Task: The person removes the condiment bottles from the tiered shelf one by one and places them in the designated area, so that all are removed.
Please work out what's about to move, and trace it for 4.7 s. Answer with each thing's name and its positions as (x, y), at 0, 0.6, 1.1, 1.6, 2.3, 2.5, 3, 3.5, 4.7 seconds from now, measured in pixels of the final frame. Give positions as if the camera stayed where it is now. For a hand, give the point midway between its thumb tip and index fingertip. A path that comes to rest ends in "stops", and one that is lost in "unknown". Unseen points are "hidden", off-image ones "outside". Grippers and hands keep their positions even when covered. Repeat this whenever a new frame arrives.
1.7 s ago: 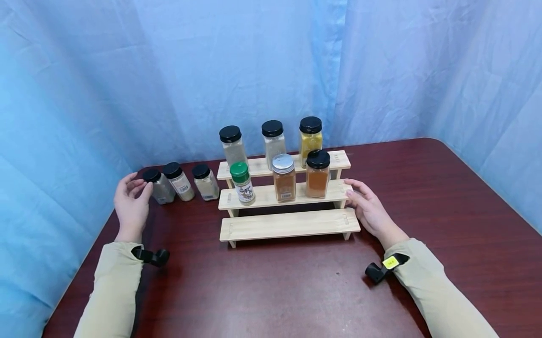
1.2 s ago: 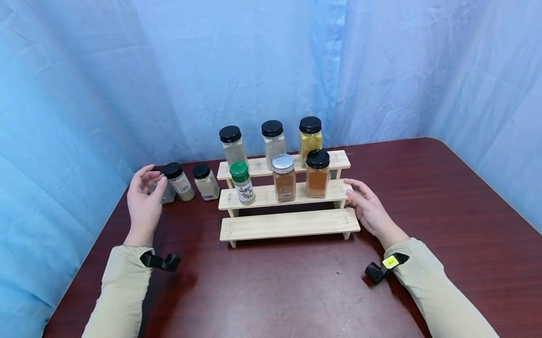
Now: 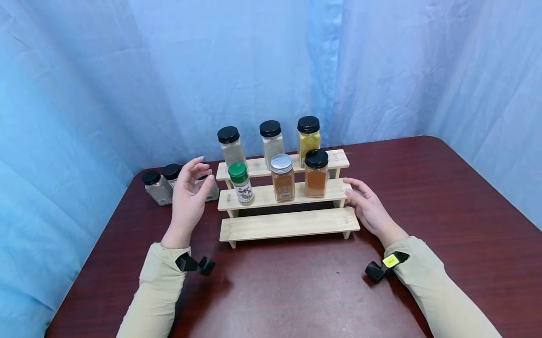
small green-capped spice bottle: (241, 184) (241, 184) (241, 184) (242, 185) (241, 186) (239, 186) (235, 192) (217, 195) (194, 201)
left hand: (214, 168) (240, 172) (245, 176) (247, 178) (247, 178) (243, 179) (238, 184) (218, 187) (195, 192)

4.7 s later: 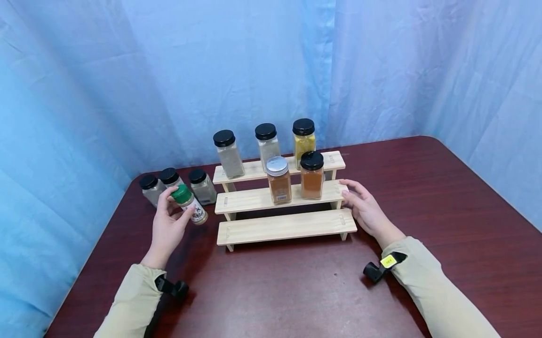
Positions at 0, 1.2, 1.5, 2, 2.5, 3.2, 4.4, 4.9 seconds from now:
small green-capped spice bottle: (191, 205) (202, 207) stops
left hand: (192, 195) (204, 198) (203, 199) (203, 198) (202, 197) (189, 186) (220, 176) (234, 170)

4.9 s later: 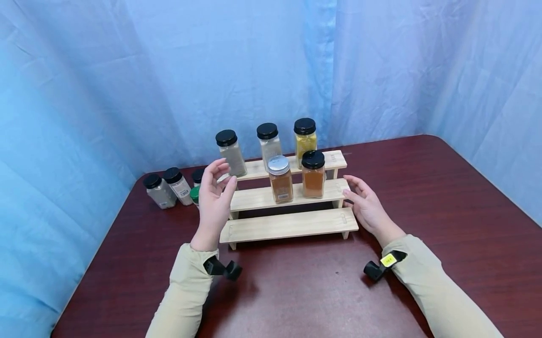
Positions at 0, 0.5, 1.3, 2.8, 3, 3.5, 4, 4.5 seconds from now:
silver-lidded jar of brown spice: (281, 180) (281, 180) (281, 180) (280, 182) (280, 181) (280, 180) (275, 190) (260, 202)
left hand: (236, 169) (258, 166) (281, 169) (281, 173) (279, 173) (278, 172) (276, 183) (260, 196)

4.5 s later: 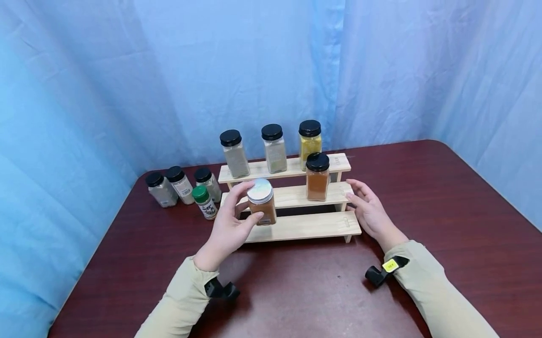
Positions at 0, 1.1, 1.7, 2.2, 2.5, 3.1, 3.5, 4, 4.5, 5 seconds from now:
silver-lidded jar of brown spice: (263, 203) (186, 217) (174, 211) (180, 209) (183, 210) (180, 211) (180, 211) (183, 207) (186, 204) (188, 205)
left hand: (264, 197) (184, 212) (172, 204) (179, 203) (182, 203) (178, 205) (177, 204) (178, 200) (179, 198) (175, 196)

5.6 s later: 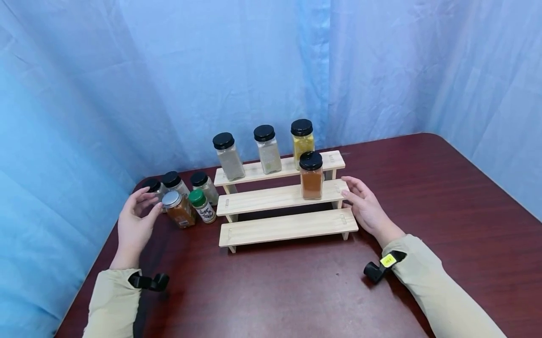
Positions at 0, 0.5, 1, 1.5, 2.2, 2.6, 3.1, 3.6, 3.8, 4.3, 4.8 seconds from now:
left hand: (162, 195) (169, 193) (185, 184) (212, 174) (251, 165) (271, 163) (302, 165) (313, 167) (313, 167) (313, 169) (314, 172)

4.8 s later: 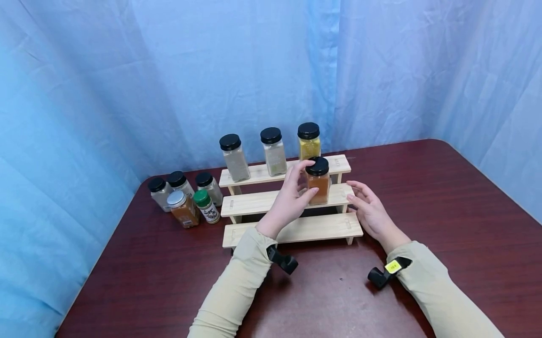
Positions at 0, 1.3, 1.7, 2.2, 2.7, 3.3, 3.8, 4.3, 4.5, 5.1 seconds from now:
black-lidded jar of orange spice: (318, 181) (312, 188) (313, 190) (304, 197) (277, 204) (235, 206) (185, 210) (148, 207) (142, 207) (149, 214)
left hand: (320, 175) (313, 183) (313, 185) (303, 193) (276, 200) (231, 204) (180, 207) (142, 203) (135, 203) (146, 205)

